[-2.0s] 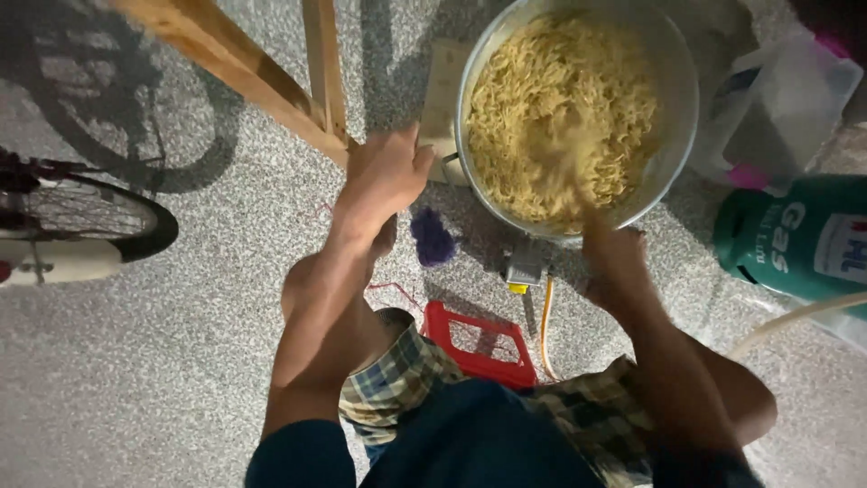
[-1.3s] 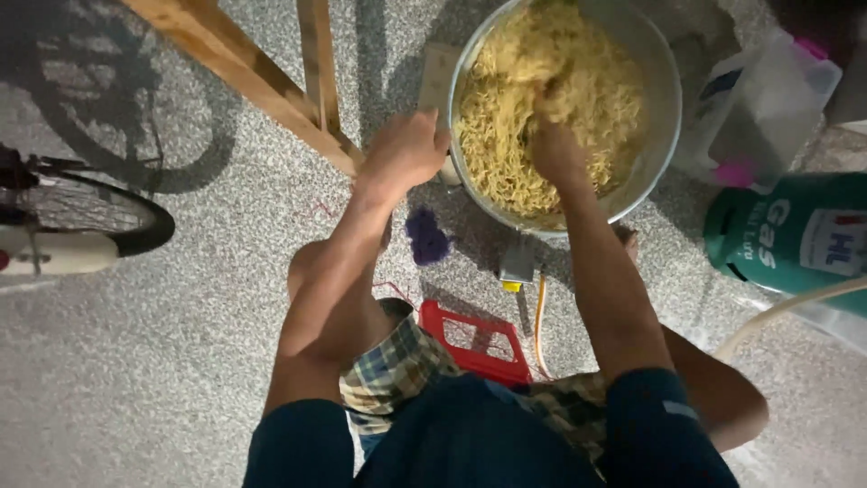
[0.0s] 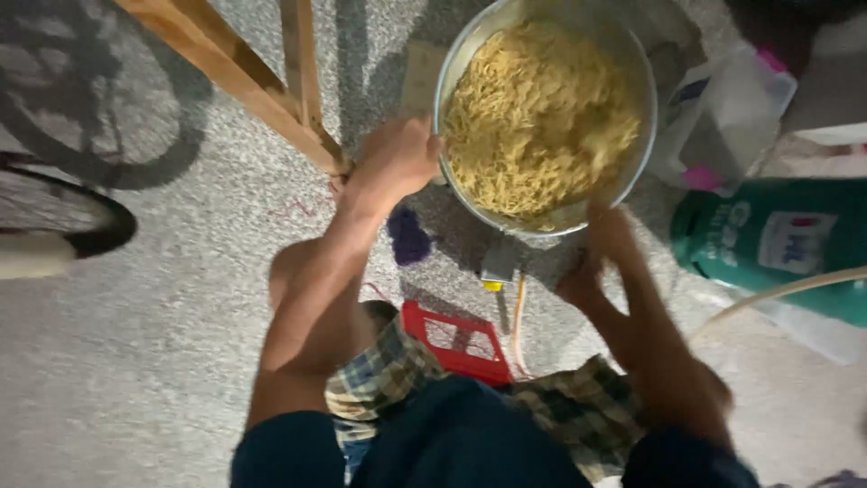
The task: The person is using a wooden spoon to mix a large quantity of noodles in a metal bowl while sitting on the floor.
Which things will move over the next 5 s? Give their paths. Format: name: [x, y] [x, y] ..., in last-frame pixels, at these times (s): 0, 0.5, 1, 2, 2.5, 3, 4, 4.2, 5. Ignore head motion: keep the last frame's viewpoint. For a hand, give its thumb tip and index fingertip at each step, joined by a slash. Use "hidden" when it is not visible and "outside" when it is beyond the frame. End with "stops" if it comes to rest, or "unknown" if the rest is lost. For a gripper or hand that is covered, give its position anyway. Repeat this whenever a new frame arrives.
wooden spoon: [591, 187] [585, 148] [559, 134] [535, 127] [558, 127] [576, 138] [550, 184] [593, 137] [547, 228]
left hand: [441, 150]/[428, 154] [452, 154]/[437, 157] [455, 146]/[439, 150] [440, 145]/[427, 152] [438, 144]/[424, 131] [436, 142]/[423, 140] [443, 147]/[427, 149] stops
right hand: [581, 194]/[585, 188] [590, 201]/[578, 151] [556, 175]/[554, 164] [530, 179]/[530, 129] [554, 176]/[548, 130] [575, 169]/[574, 131] [581, 242]/[577, 228] [590, 196]/[594, 157] [569, 287]/[552, 213]

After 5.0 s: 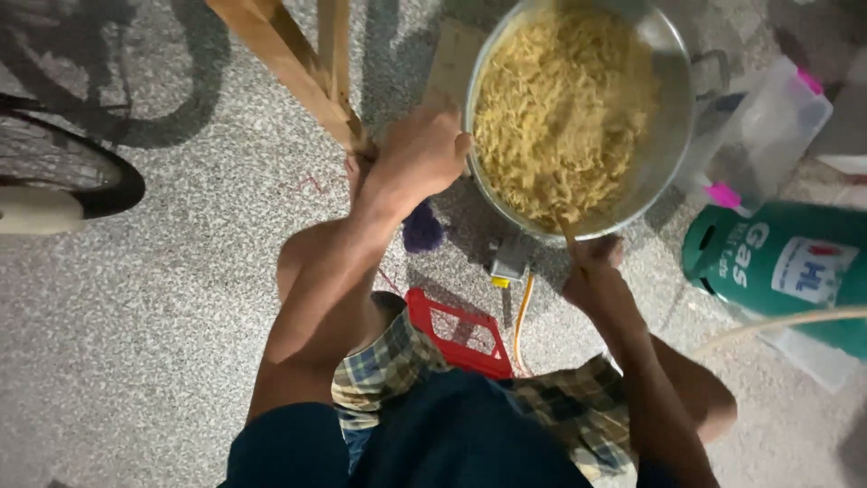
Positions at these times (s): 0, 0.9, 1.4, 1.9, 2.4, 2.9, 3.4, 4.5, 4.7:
wooden spoon: [568, 233] [552, 152] [556, 124] [553, 107] [596, 104] [594, 120] [586, 145] [610, 152] [651, 158]
left hand: [469, 144]/[453, 144] [460, 128]/[445, 115] [466, 126]/[452, 108] [461, 121]/[459, 125] [468, 129]/[455, 135] [469, 127]/[452, 128] [463, 132]/[446, 110] [471, 135]/[455, 132] [471, 136]/[456, 133]
right hand: [584, 295]/[575, 218] [548, 171]/[547, 184] [541, 174]/[539, 137] [550, 121]/[555, 89] [579, 148]/[585, 121] [579, 160]/[584, 138] [568, 201]/[583, 176] [628, 177]/[631, 137] [654, 206]/[656, 156]

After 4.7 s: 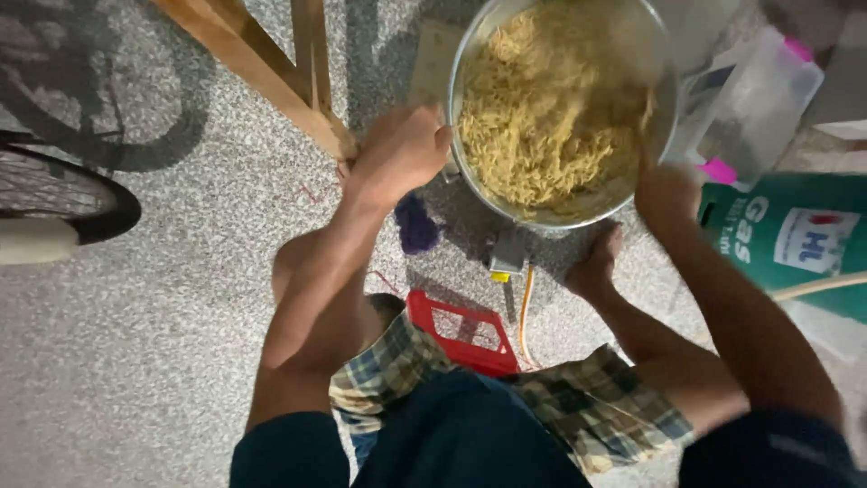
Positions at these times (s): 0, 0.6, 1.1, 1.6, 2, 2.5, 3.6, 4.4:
wooden spoon: [641, 142] [562, 175] [539, 142] [546, 132] [562, 118] [566, 123] [563, 112] [523, 197]
right hand: [648, 190]/[646, 140] [566, 235]/[559, 195] [557, 176]/[548, 126] [559, 151]/[549, 118] [566, 152]/[562, 130] [567, 167]/[564, 134] [562, 157]/[562, 122] [530, 232]/[519, 199]

